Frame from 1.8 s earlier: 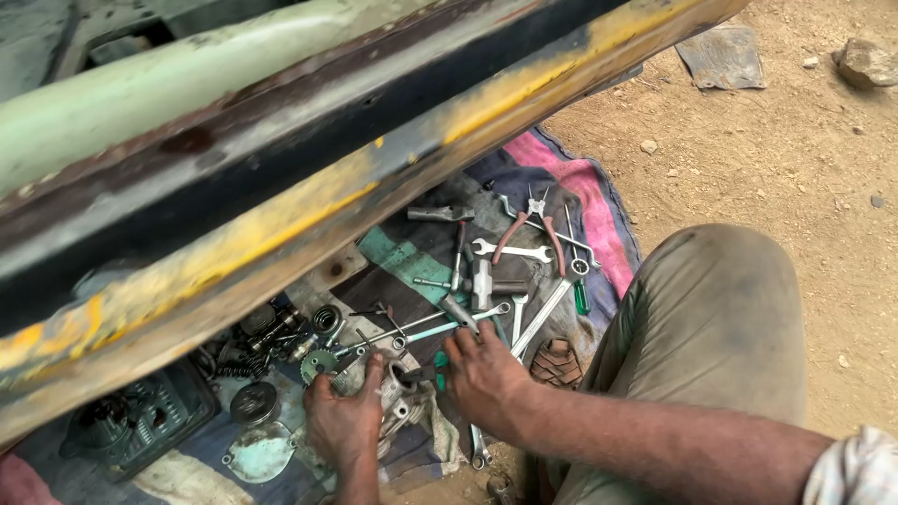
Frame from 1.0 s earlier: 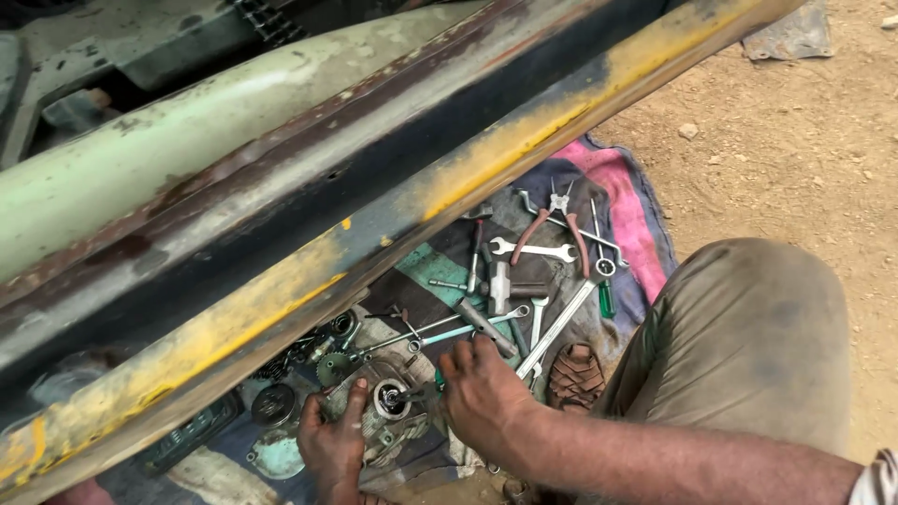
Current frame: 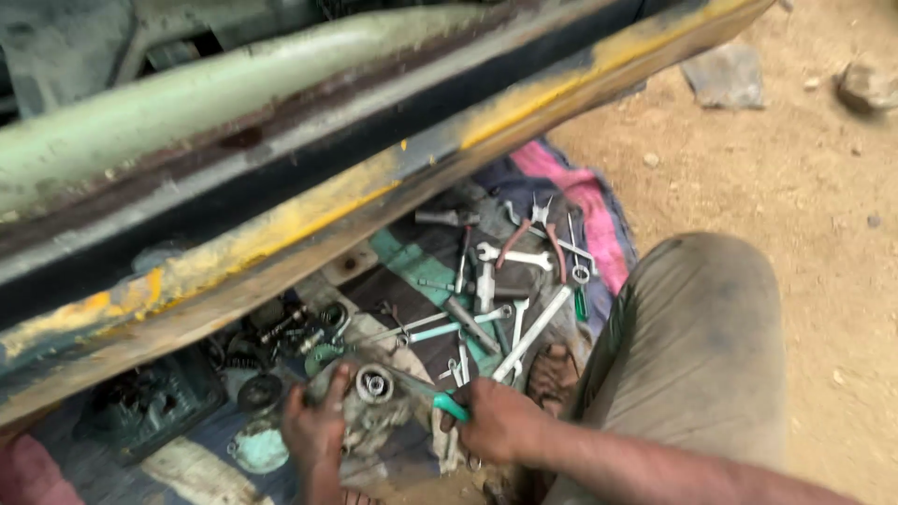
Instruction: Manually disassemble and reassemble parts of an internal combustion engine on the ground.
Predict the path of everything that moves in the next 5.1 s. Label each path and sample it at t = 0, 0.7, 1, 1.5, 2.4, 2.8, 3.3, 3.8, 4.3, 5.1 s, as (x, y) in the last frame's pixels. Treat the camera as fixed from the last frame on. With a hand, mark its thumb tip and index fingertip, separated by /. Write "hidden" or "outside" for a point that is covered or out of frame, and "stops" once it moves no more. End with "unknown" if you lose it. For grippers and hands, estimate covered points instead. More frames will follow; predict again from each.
metal engine cylinder head: (362, 400) (366, 405) (370, 405) (374, 405) stops
green-handled long-nose pliers: (436, 400) (405, 390) (406, 383) (404, 385) (405, 392) (423, 377) (409, 385) (401, 374) (415, 366) (508, 309)
left hand: (344, 367)/(328, 379) (360, 373)/(337, 380) (363, 373)/(335, 381) stops
right hand: (465, 424)/(482, 404) (466, 420)/(423, 388) (453, 411)/(448, 371) (456, 406)/(447, 369) (443, 411)/(452, 406) (481, 408)/(451, 375) (451, 381)/(446, 351) (444, 392)/(449, 364) (483, 379)/(443, 356) (547, 318)/(521, 319)

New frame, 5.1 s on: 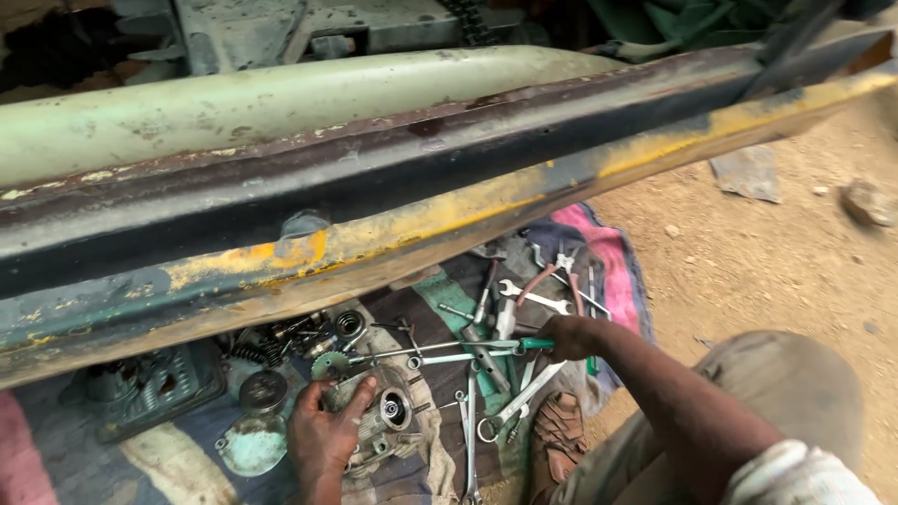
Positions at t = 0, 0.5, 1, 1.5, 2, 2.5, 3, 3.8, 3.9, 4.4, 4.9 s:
red-handled cutting pliers: (556, 278) (557, 274) (574, 255) (586, 345) (433, 435) (395, 418) (396, 419) (432, 425) (417, 424) (405, 412) (416, 413)
right hand: (553, 360)/(526, 356) (555, 283)/(561, 277) (571, 258)/(559, 264) (610, 400)/(578, 330) (475, 431)/(449, 397) (446, 455)/(426, 403) (455, 426)/(435, 408) (500, 444)/(434, 402) (480, 441)/(415, 407) (456, 437)/(418, 396) (457, 436)/(445, 414)

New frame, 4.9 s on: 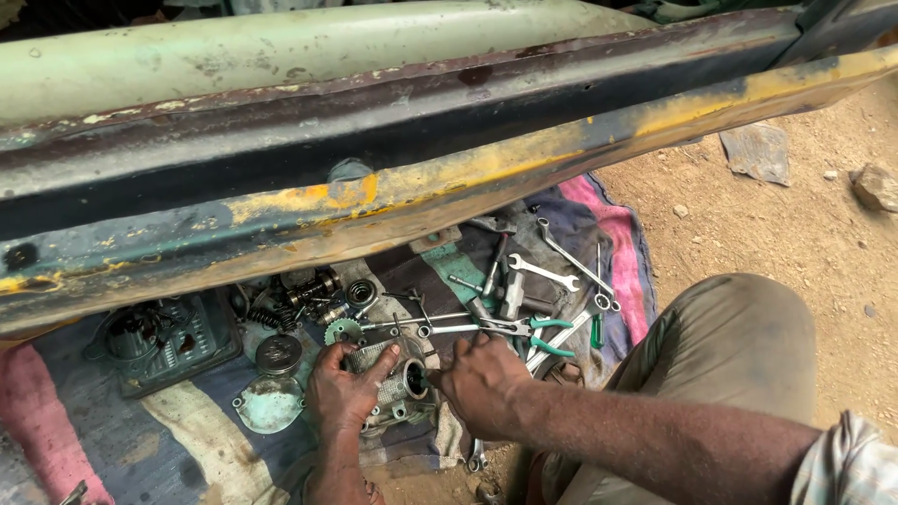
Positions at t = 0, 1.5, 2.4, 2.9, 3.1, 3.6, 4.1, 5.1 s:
metal engine cylinder head: (394, 384) (379, 388) (371, 391) (377, 390) (380, 389) (384, 388) (387, 386) (376, 388)
green-handled long-nose pliers: (526, 330) (526, 330) (508, 341) (508, 372) (464, 382) (443, 372) (443, 378) (464, 367)
red-handled cutting pliers: (435, 376) (456, 385) (541, 282) stops
left hand: (397, 354)/(357, 356) (375, 351)/(349, 354) (364, 350)/(346, 358) (371, 347)/(350, 356) (374, 347)/(350, 357) (376, 346)/(346, 356) (378, 347)/(349, 356) (364, 349)/(349, 357)
right hand: (470, 403)/(458, 383) (458, 405)/(452, 353) (524, 340)/(519, 334) (539, 386)/(536, 386) (501, 397)/(492, 396) (472, 387)/(487, 385) (500, 405)/(506, 400) (507, 386)/(478, 375)

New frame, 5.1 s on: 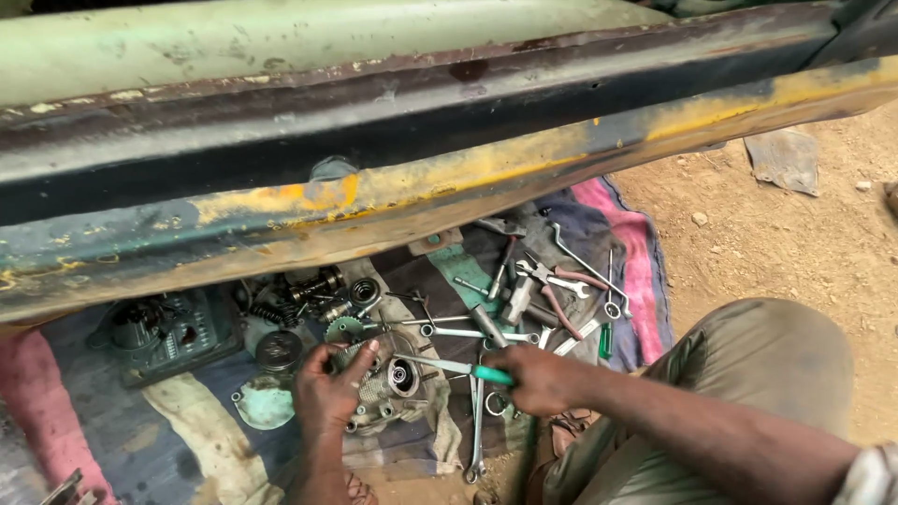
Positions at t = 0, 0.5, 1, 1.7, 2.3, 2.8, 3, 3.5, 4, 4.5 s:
metal engine cylinder head: (383, 387) (386, 392) (377, 398) (402, 385) (417, 381) (399, 388) (403, 392) (414, 391) (403, 375) (328, 375)
green-handled long-nose pliers: (473, 370) (495, 365) (513, 319) (517, 305) (510, 361) (484, 369) (476, 373) (479, 371) (465, 366) (446, 361)
left hand: (372, 347)/(357, 355) (381, 351)/(353, 359) (444, 377)/(373, 344) (396, 468)/(404, 475) (401, 415)/(422, 369) (359, 422)/(407, 349) (392, 438)/(407, 354) (452, 434)/(421, 345) (434, 394)/(394, 337) (334, 390)/(316, 347)
right hand: (516, 391)/(487, 379) (500, 395)/(480, 385) (520, 342)/(525, 334) (538, 331)/(541, 314) (557, 368)/(539, 351) (534, 387)/(514, 368) (524, 401)/(501, 375) (507, 395)/(497, 373) (504, 394)/(481, 366) (473, 384)/(468, 367)

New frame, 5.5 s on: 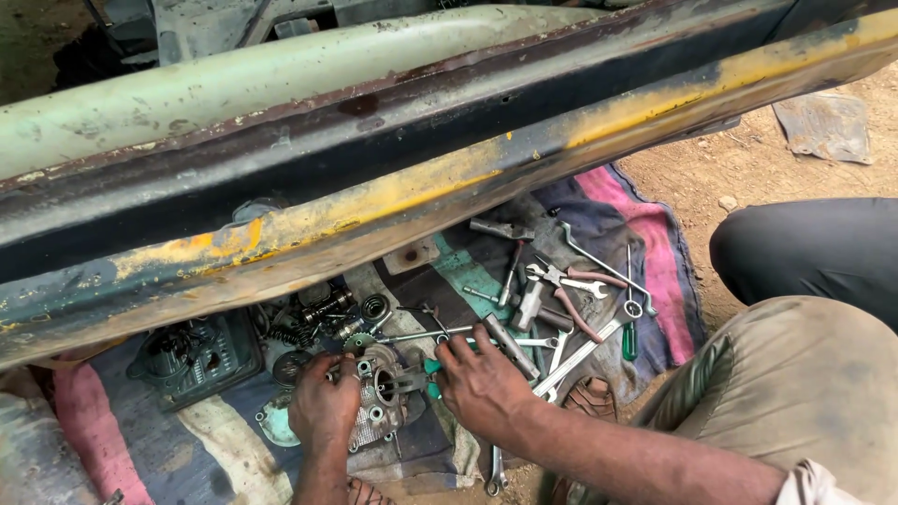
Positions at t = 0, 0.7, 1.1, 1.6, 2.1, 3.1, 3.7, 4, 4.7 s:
green-handled long-nose pliers: (425, 377) (421, 371) (420, 394) (427, 378) (471, 390) (414, 378) (408, 375) (406, 373) (415, 382)
right hand: (475, 409)/(441, 375) (451, 381)/(466, 358) (463, 416)/(463, 413) (460, 385)/(473, 371) (503, 414)/(500, 401) (464, 426)/(432, 382) (453, 403)/(454, 368) (458, 394)/(455, 371) (469, 431)/(453, 382)

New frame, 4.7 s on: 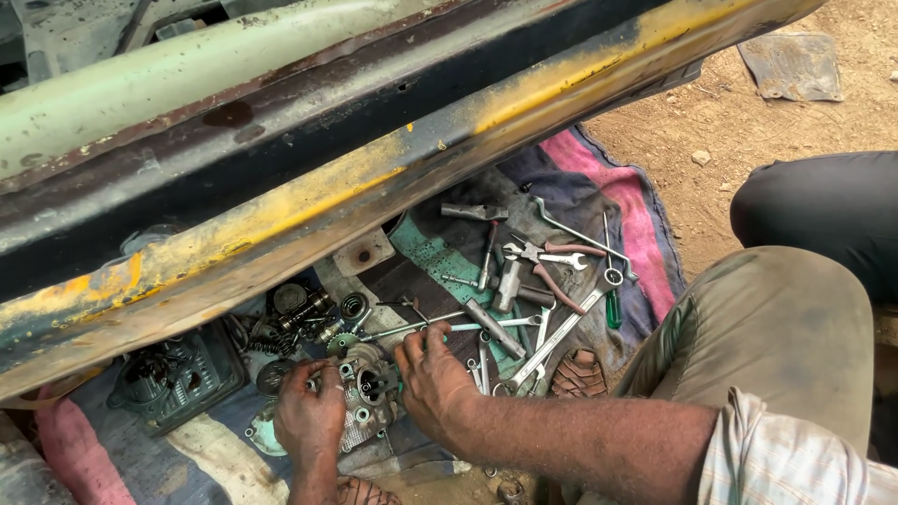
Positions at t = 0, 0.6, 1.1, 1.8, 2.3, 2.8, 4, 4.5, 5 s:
metal engine cylinder head: (363, 396) (362, 396) (361, 395) (362, 397) (356, 406) (369, 396) (378, 387) stops
green-handled long-nose pliers: (396, 383) (389, 378) (385, 381) (364, 324) (361, 310) (457, 327) (419, 380) (423, 377) (417, 360)
left hand: (330, 370)/(322, 366) (333, 370)/(325, 367) (332, 368)/(323, 367) (356, 365)/(288, 370) (376, 427)/(305, 382) (340, 462)/(377, 437) (393, 439)/(376, 362) stops
right hand: (453, 426)/(434, 378) (426, 395)/(440, 365) (416, 393)/(426, 360) (393, 333)/(388, 310) (404, 327)/(396, 300) (504, 328)/(488, 309) (469, 432)/(427, 387) (475, 423)/(459, 383) (468, 364)/(426, 349)

